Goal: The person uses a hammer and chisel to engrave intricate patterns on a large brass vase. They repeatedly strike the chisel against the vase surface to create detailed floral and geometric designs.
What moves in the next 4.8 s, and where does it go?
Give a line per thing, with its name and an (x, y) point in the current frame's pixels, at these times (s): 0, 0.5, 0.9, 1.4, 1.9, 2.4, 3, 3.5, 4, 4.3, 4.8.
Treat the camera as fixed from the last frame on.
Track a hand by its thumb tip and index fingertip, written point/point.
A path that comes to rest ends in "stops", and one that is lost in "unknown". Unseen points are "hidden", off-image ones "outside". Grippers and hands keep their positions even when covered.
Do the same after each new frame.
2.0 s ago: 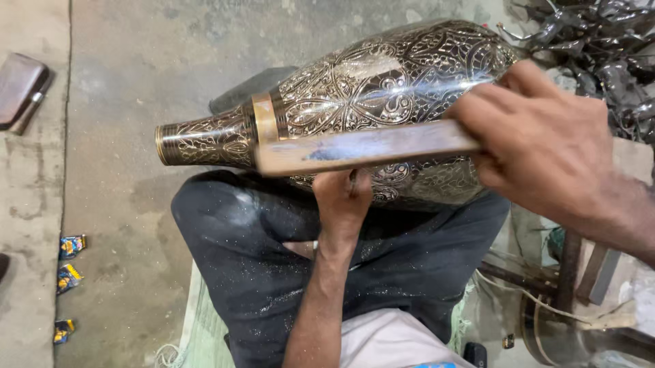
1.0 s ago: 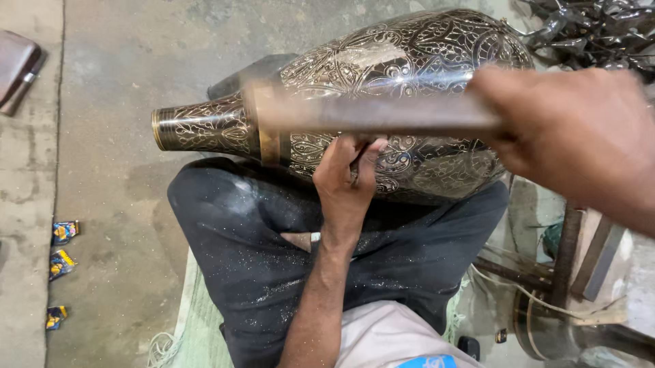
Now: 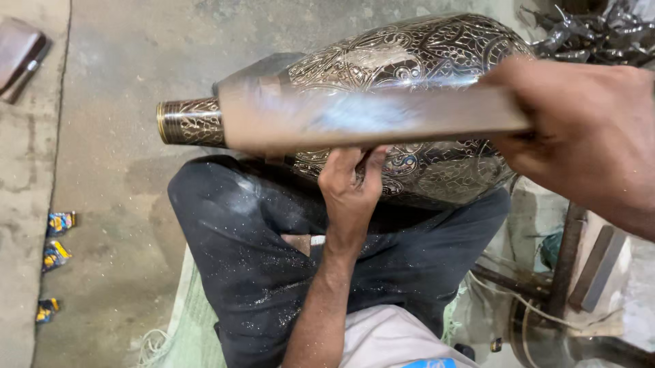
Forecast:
flat wooden striking stick: (389, 114) (385, 121) (380, 126) (369, 82) (361, 89) (373, 111) (381, 133) (373, 98) (353, 115) (377, 129) (374, 128)
small metal chisel: (362, 164) (363, 161) (364, 162) (365, 144) (366, 146) (364, 156) (361, 165) (363, 143) (360, 157) stops
right hand: (480, 118)/(486, 105) (490, 123)/(490, 108) (478, 124)/(481, 114) (455, 111)/(469, 100) (476, 117)/(476, 95) (487, 120)/(488, 111) (486, 126)/(487, 118) (478, 119)/(482, 110) (470, 119)/(470, 105) (482, 127)/(480, 113) (476, 100)/(471, 94)

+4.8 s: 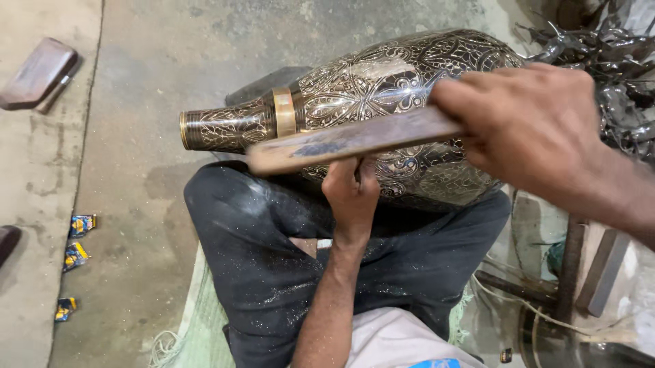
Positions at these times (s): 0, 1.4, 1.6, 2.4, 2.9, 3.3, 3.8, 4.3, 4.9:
flat wooden striking stick: (370, 137) (611, 197) (580, 230) (564, 144) (506, 136) (499, 118) (557, 81) (489, 91) (524, 87)
small metal chisel: (358, 170) (181, 252) (200, 223) (414, 105) (424, 104) (406, 113) (410, 106) stops
left hand: (370, 152)/(366, 147) (182, 247)/(173, 243) (214, 224)/(200, 212) (423, 113)/(436, 96) (420, 117)/(444, 85) (417, 114)/(430, 96) (416, 117)/(430, 94) (417, 117)/(428, 98) (415, 115)/(431, 90)
right hand: (459, 109)/(455, 104) (552, 195)/(564, 204) (524, 219)/(537, 224) (551, 197)/(561, 185) (551, 177)/(556, 154) (566, 142)/(564, 112) (548, 121)/(554, 94) (550, 140)/(545, 108) (552, 136)/(548, 109)

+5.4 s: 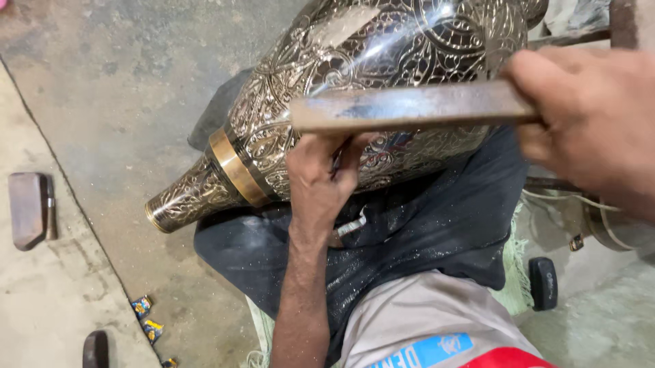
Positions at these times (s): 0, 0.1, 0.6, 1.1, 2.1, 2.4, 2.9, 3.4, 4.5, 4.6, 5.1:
flat wooden striking stick: (425, 106) (420, 107) (418, 95) (394, 121) (394, 103) (499, 37) (492, 37) (471, 35) (367, 110) (411, 34) (456, 20)
small metal chisel: (340, 153) (336, 155) (338, 152) (335, 162) (338, 155) (343, 133) (342, 128) (343, 127) (332, 160) (336, 132) (335, 130)
left hand: (360, 133)/(362, 127) (351, 134)/(362, 124) (363, 132)/(356, 119) (350, 136)/(357, 129) (358, 132)/(355, 119) (358, 140)/(349, 116) (356, 137)/(347, 114) (349, 137)/(345, 111) (347, 137)/(345, 119) stops
right hand: (578, 59)/(551, 56) (507, 114)/(509, 87) (529, 108)/(517, 75) (512, 114)/(493, 94) (503, 105)/(481, 69) (473, 96)/(472, 58) (494, 101)/(479, 66) (494, 98)/(472, 50) (496, 93)/(463, 64) (477, 81)/(460, 47) (483, 96)/(454, 64)

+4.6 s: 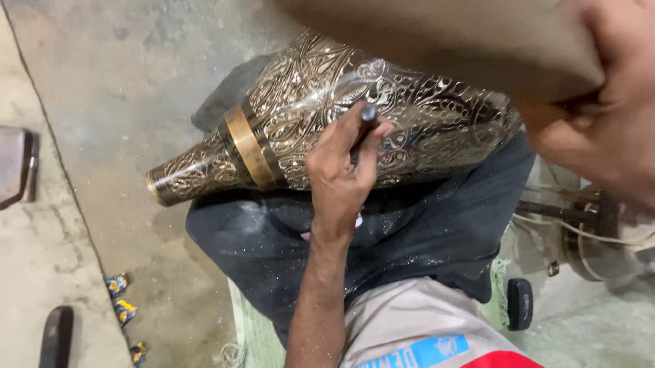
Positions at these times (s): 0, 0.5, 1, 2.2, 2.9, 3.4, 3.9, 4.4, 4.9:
flat wooden striking stick: (461, 36) (500, 30) (475, 36) (470, 19) (379, 79) (376, 109) (367, 108) (373, 107) (362, 112)
small metal chisel: (363, 126) (361, 124) (360, 124) (351, 127) (350, 135) (347, 152) (346, 148) (339, 157) (339, 155)
left hand: (378, 135)/(371, 111) (376, 131)/(370, 110) (374, 134)/(368, 114) (372, 129)/(361, 108) (366, 128)/(360, 118) (360, 127)/(366, 116) (361, 128)/(365, 125) (355, 130)/(349, 118) (348, 131)/(351, 123)
right hand: (516, 89)/(509, 53) (515, 105)/(492, 72) (514, 96)/(504, 64) (478, 90)/(459, 51) (499, 93)/(478, 57) (496, 92)/(465, 62) (473, 87)/(447, 55) (497, 94)/(471, 65) (478, 97)/(466, 67)

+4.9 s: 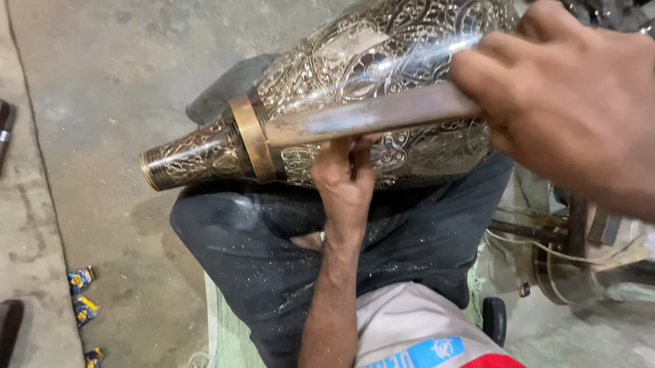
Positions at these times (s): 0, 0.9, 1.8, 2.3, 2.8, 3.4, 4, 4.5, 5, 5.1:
flat wooden striking stick: (384, 113) (361, 103) (325, 118) (393, 74) (553, 185) (582, 169) (498, 145) (486, 123) (534, 122) (542, 144)
small metal chisel: (352, 155) (349, 153) (350, 158) (269, 143) (409, 96) (449, 122) (453, 123) (444, 119) (430, 130) (432, 122)
left hand: (363, 133)/(366, 126) (366, 132)/(357, 130) (368, 139)/(354, 146) (289, 142)/(271, 136) (412, 111)/(426, 79) (428, 117)/(462, 112) (426, 120)/(462, 111) (430, 125)/(453, 111) (402, 122)/(437, 113) (403, 124)/(437, 108)
right hand: (495, 108)/(489, 78) (483, 98)/(478, 69) (472, 109)/(460, 83) (502, 79)/(516, 63) (483, 196)/(497, 203) (512, 199)/(528, 183) (504, 182)/(522, 186) (498, 178)/(518, 176) (509, 152)/(529, 136) (505, 168)/(513, 151)

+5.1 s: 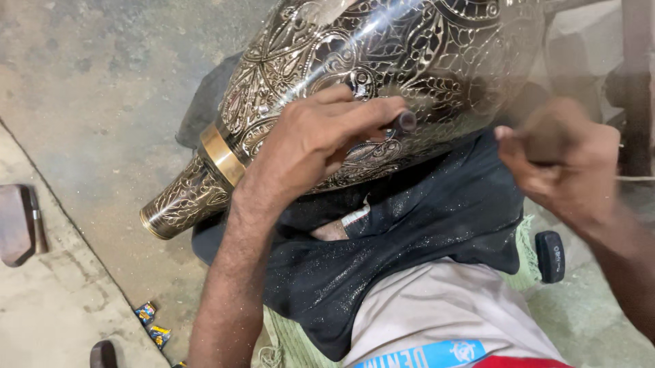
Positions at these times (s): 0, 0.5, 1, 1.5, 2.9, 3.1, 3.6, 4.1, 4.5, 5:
flat wooden striking stick: (542, 107) (425, 107) (421, 97) (555, 70) (588, 81) (507, 85) (557, 87) (548, 79) (458, 109) (453, 99)
small metal chisel: (397, 123) (381, 126) (366, 128) (345, 92) (415, 108) (409, 111) (408, 110) (409, 107) hidden hidden
left hand: (366, 131)/(398, 108) (367, 136)/(385, 108) (365, 135)/(374, 114) (352, 113)/(350, 82) (378, 126)/(413, 90) (389, 125)/(410, 93) (379, 117)/(407, 93) (380, 127)/(406, 91) (375, 124)/(405, 102) (384, 124)/(405, 95)
right hand: (502, 143)/(508, 122) (486, 147)/(496, 125) (485, 146)/(498, 112) (508, 154)/(525, 130) (527, 136)/(531, 133) (519, 135)/(535, 134) (525, 138)/(532, 133) (517, 119)/(527, 109) (522, 148)/(529, 116) (521, 134)/(536, 112)

